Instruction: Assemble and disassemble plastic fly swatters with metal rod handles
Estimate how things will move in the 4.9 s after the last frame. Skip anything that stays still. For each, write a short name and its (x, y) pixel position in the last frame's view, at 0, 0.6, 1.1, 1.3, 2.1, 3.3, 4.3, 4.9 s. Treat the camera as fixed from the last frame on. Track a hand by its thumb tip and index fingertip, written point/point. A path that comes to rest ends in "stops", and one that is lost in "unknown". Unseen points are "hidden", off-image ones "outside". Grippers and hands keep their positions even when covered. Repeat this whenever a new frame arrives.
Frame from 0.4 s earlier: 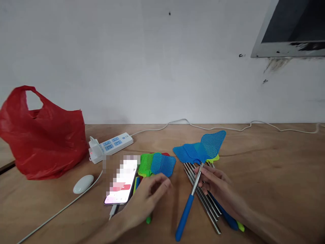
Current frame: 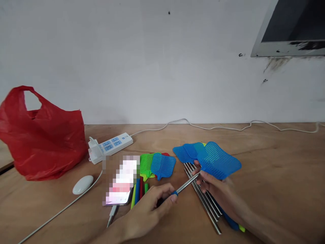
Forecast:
blue fly swatter with metal shaft: (193, 179) (190, 178) (193, 189) (191, 188) (194, 180) (195, 186) (195, 182) (212, 176)
left hand: (179, 197)/(174, 210) (172, 192)/(169, 200) (178, 201)/(172, 211) (177, 201)/(171, 209) (168, 201)/(165, 205) (172, 200)/(170, 207) (173, 185)/(174, 195) (170, 192)/(170, 200)
right hand: (203, 170)/(199, 169) (199, 178)/(192, 170) (193, 183)/(192, 185) (191, 184)/(193, 186) (201, 175)/(201, 179) (203, 182)/(193, 181) (201, 177)/(194, 180) (211, 167)/(207, 176)

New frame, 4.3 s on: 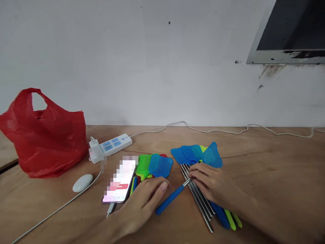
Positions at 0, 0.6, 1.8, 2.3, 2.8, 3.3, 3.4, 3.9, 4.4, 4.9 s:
blue fly swatter with metal shaft: (188, 181) (205, 176) (202, 185) (200, 188) stops
blue handle grip: (135, 184) (135, 184) (135, 184) (139, 205) (150, 207) (163, 195) (162, 195) (161, 195) (160, 196) (159, 183)
telescopic metal rod: (196, 201) (196, 201) (196, 201) (196, 201) (194, 201) (193, 202) (192, 202) (194, 199) (193, 198) (188, 196)
left hand: (168, 184)/(169, 194) (166, 191)/(165, 199) (151, 175)/(144, 175) (152, 175)/(147, 182) (160, 179)/(151, 187) (163, 184)/(160, 183) (162, 184)/(160, 182) (162, 183)/(161, 183) (162, 183)/(162, 183) (164, 177)/(164, 167)
right hand: (195, 178)/(189, 180) (206, 168)/(202, 177) (202, 172)/(199, 177) (195, 192)/(190, 195) (192, 202)/(191, 203) (194, 195)/(190, 194) (199, 193)/(192, 191) (197, 189)/(193, 183) (190, 194)/(188, 179) (184, 186)/(188, 189)

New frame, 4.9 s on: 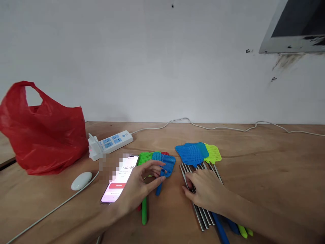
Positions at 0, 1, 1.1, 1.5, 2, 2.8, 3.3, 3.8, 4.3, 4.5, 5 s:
blue mesh swatter head: (165, 163) (165, 163) (165, 163) (165, 163) (165, 163) (164, 167) (163, 168) (164, 172) (164, 176) (163, 171) (161, 169)
blue handle grip: (160, 185) (160, 188) (160, 188) (161, 190) (174, 193) (186, 195) (193, 192) (194, 190) (192, 193) (212, 200) (241, 201)
telescopic metal rod: (191, 197) (192, 163) (192, 164) (193, 167) (200, 163) (208, 169) (207, 168) (208, 166) (206, 162) (203, 155) (195, 183)
left hand: (165, 178)/(166, 166) (173, 187)/(172, 185) (173, 188)/(172, 186) (173, 188)/(172, 186) (171, 182)/(172, 181) (162, 183)/(163, 168) (159, 178)/(164, 168) (163, 184)/(162, 174) (166, 191)/(161, 174) (167, 185)/(160, 170) (164, 178)/(159, 167)
right hand: (187, 187)/(191, 189) (194, 151)/(192, 161) (193, 152)/(191, 162) (192, 159)/(190, 169) (197, 153)/(196, 166) (197, 169)/(196, 184) (194, 169)/(201, 186) (198, 169)/(200, 184) (199, 160)/(199, 180) (198, 152)/(194, 165) (189, 177)/(185, 177)

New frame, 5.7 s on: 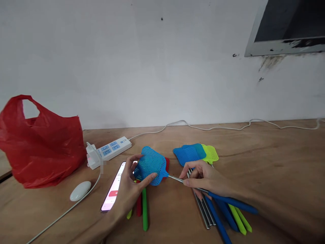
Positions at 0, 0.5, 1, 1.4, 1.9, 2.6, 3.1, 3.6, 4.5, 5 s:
blue mesh swatter head: (152, 166) (155, 171) (156, 172) (171, 146) (199, 139) (202, 153) (203, 145) (205, 143) (210, 141) (205, 149)
blue handle grip: (233, 202) (230, 203) (230, 209) (220, 209) (160, 198) (160, 201) (151, 197) (153, 195) (160, 183) (167, 178)
telescopic metal rod: (188, 184) (189, 187) (190, 190) (195, 174) (180, 172) (178, 183) (178, 177) (179, 175) (184, 169) (181, 175)
left hand: (155, 171)/(144, 157) (156, 173)/(146, 155) (156, 174)/(148, 155) (148, 167)/(143, 152) (171, 190)/(171, 197) (173, 195)/(165, 214) (171, 190)/(162, 210) (170, 188)/(163, 208) (167, 190)/(169, 203) unknown
right hand: (181, 182)/(182, 181) (180, 184)/(181, 184) (177, 184)/(180, 184) (183, 161)/(185, 168) (187, 160)/(183, 163) (186, 170)/(186, 171) (189, 160)/(192, 163) (192, 156)/(195, 161) (200, 147)/(194, 155) (194, 157)/(186, 167)

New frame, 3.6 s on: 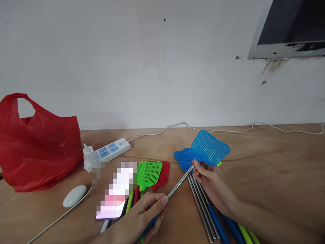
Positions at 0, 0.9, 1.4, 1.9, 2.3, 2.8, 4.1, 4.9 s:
blue mesh swatter head: (209, 148) (214, 145) (210, 152) (210, 137) (187, 151) (197, 157) stops
blue handle grip: hidden hidden hidden hidden (230, 203) (228, 209) (228, 220) (228, 220)
telescopic metal rod: (181, 182) (185, 176) (182, 182) (194, 178) (209, 183) (210, 186) (209, 186) hidden
telescopic metal rod: (199, 208) (199, 208) (199, 208) (199, 208) (199, 208) (199, 208) (199, 208) (189, 204)
left hand: (171, 196)/(163, 218) (168, 198)/(169, 212) unknown
right hand: (194, 161)/(197, 167) (203, 151)/(197, 160) (197, 163)/(188, 173) (197, 154)/(193, 167) (193, 164)/(207, 172) (201, 169)/(206, 173) (196, 187)/(196, 187) (185, 199)/(186, 190)

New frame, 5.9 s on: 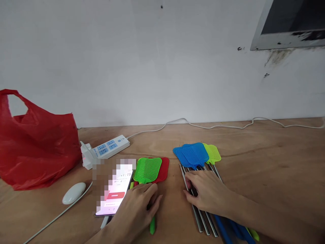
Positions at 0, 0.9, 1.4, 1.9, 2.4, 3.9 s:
green handle grip: (152, 222) (167, 199) (167, 195) (175, 201) (200, 205) (214, 202)
telescopic metal rod: (190, 199) (191, 169) (191, 165) (191, 162) (186, 159) (183, 166)
green mesh swatter head: (148, 170) (148, 170) (148, 170) (148, 170) (154, 174) (160, 188)
left hand: (158, 194)/(151, 206) (167, 202)/(159, 214) (167, 199)/(161, 208) (164, 195)/(164, 202) (162, 195)/(161, 184) (161, 207)/(156, 185)
right hand: (188, 190)/(190, 190) (189, 164)/(189, 167) (187, 163)/(186, 169) (183, 168)/(182, 177) (184, 163)/(185, 175) (183, 166)/(181, 178)

